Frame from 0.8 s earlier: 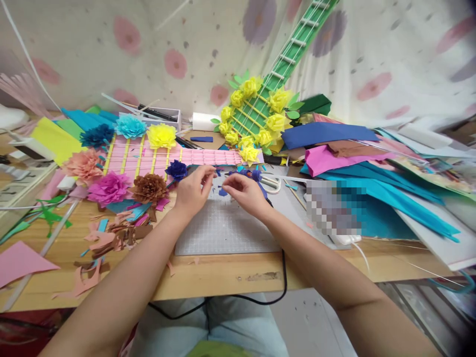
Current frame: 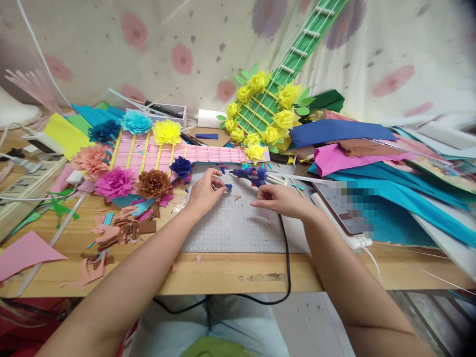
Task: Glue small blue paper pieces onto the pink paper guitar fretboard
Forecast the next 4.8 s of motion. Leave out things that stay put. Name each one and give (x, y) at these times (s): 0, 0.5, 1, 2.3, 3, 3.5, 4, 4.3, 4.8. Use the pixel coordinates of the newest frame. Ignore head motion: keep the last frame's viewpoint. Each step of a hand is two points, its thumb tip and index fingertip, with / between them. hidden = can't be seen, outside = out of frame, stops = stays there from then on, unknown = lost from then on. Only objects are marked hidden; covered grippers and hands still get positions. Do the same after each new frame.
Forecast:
blue hot glue gun: (254, 177) (254, 177) (254, 177) (258, 174) (248, 184) (248, 185) (248, 183) stops
small blue paper piece: (228, 186) (225, 185) (213, 173) (217, 181) stops
left hand: (225, 188)/(221, 178) (226, 187)/(221, 181) (214, 176)/(209, 170) (217, 182)/(206, 170) stops
right hand: (249, 203)/(264, 203) (225, 183)/(229, 184) (226, 187)/(235, 184) (247, 183)/(251, 184) (241, 190)/(242, 189) (241, 190)/(242, 190) (242, 190)/(241, 185) stops

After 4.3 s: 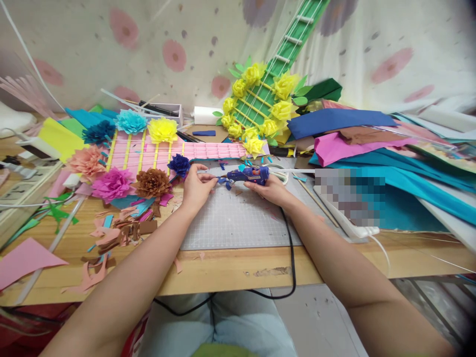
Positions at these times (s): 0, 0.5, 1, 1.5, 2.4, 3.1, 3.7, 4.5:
blue hot glue gun: (251, 176) (252, 176) (249, 178) (249, 178) (254, 166) stops
small blue paper piece: (219, 179) (219, 179) (219, 179) (218, 177) (158, 154) (157, 160) (155, 159) (169, 171)
left hand: (218, 179)/(206, 170) (217, 180)/(206, 170) (217, 180)/(206, 170) (218, 177)/(206, 169) (156, 155)/(139, 147) (155, 160)/(140, 154) (154, 161)/(134, 150) (169, 173)/(154, 153)
right hand: (244, 183)/(244, 181) (244, 184)/(243, 180) (241, 185)/(240, 181) (242, 187)/(241, 183) (245, 195)/(258, 194) (192, 204)/(191, 200) (169, 169)/(158, 146) (181, 165)/(173, 146)

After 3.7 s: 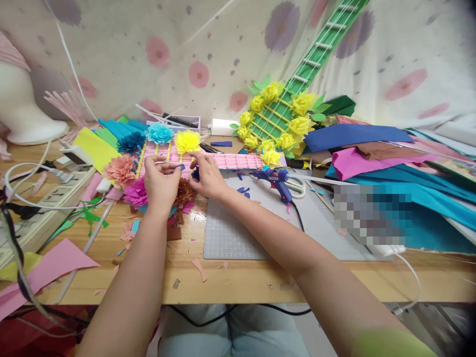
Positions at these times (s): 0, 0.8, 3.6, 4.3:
small blue paper piece: (182, 168) (192, 179) hidden hidden
left hand: (181, 170)/(164, 160) (192, 181)/(181, 162) (192, 181)/(187, 155) (212, 182)/(211, 165)
right hand: (193, 178)/(185, 155) (204, 174)/(197, 155) (203, 173)/(198, 158) (248, 189)/(243, 190)

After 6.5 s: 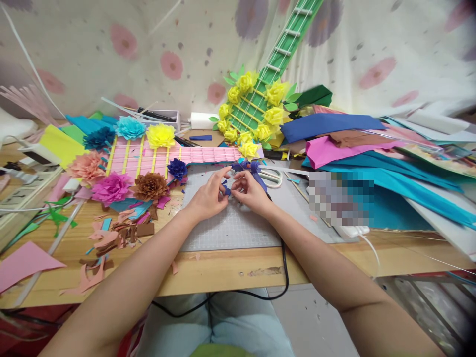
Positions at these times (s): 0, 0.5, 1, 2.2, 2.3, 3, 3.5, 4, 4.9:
blue hot glue gun: (250, 169) (250, 169) (249, 171) (245, 181) (245, 181) (246, 179) (255, 170) stops
small blue paper piece: (227, 190) (225, 184) (215, 185) (212, 182) (212, 182) (213, 183) (213, 184) (212, 183) (209, 184)
left hand: (224, 197)/(231, 169) (227, 186)/(218, 180) (216, 186)/(205, 176) (213, 184)/(206, 179) (213, 184)/(206, 179) (214, 185)/(207, 180) (215, 184)/(203, 179) (212, 187)/(201, 180) (206, 187)/(201, 171)
right hand: (230, 192)/(235, 180) (231, 186)/(235, 180) (244, 180)/(256, 177) (238, 189)/(237, 185) (238, 190)/(236, 184) (238, 187)/(240, 186) (245, 177)/(249, 182) (246, 178)/(256, 175) (220, 180)/(215, 167)

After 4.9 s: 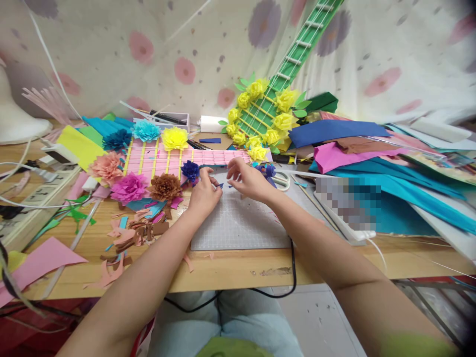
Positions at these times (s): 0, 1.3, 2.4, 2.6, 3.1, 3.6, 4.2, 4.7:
small blue paper piece: (221, 185) (216, 158) (197, 168) (195, 169) (195, 169) hidden hidden hidden
left hand: (218, 188)/(214, 173) (197, 168)/(191, 153) (189, 169)/(192, 168) (189, 169)/(192, 168) (189, 169)/(192, 167) (189, 169)/(192, 168) (200, 167)/(204, 159) (240, 187)/(245, 184)
right hand: (232, 182)/(229, 169) (218, 158)/(223, 149) (199, 167)/(206, 164) (198, 169)/(205, 164) (200, 171)/(204, 163) (203, 175)/(203, 163) (230, 182)/(226, 178) (267, 193)/(275, 187)

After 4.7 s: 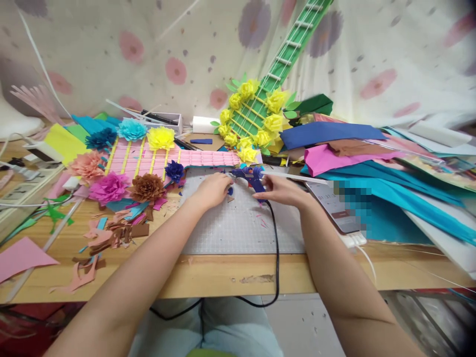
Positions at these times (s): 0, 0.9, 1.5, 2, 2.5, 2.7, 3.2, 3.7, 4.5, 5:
blue hot glue gun: (251, 175) (258, 172) (255, 174) (258, 173) (259, 172) (259, 171) (261, 166) (262, 169) (254, 179) (254, 179)
small blue paper piece: hidden (228, 184) (225, 181) (224, 180) (221, 177) stops
left hand: (226, 190)/(232, 187) (227, 187)/(230, 187) (227, 183)/(224, 188) (222, 181)/(222, 187) (219, 179)/(218, 185) (216, 178)/(216, 184) (222, 180)/(220, 189) (219, 177)/(220, 180) (219, 179)/(218, 183) (218, 179)/(217, 183)
right hand: (253, 196)/(262, 191) (252, 182)/(254, 180) (249, 185)/(252, 182) (252, 184)/(253, 181) (254, 183)/(254, 182) (253, 182)/(255, 182) (255, 175)/(252, 172) (252, 178)/(252, 177) (246, 185)/(246, 186) (245, 185)/(248, 190)

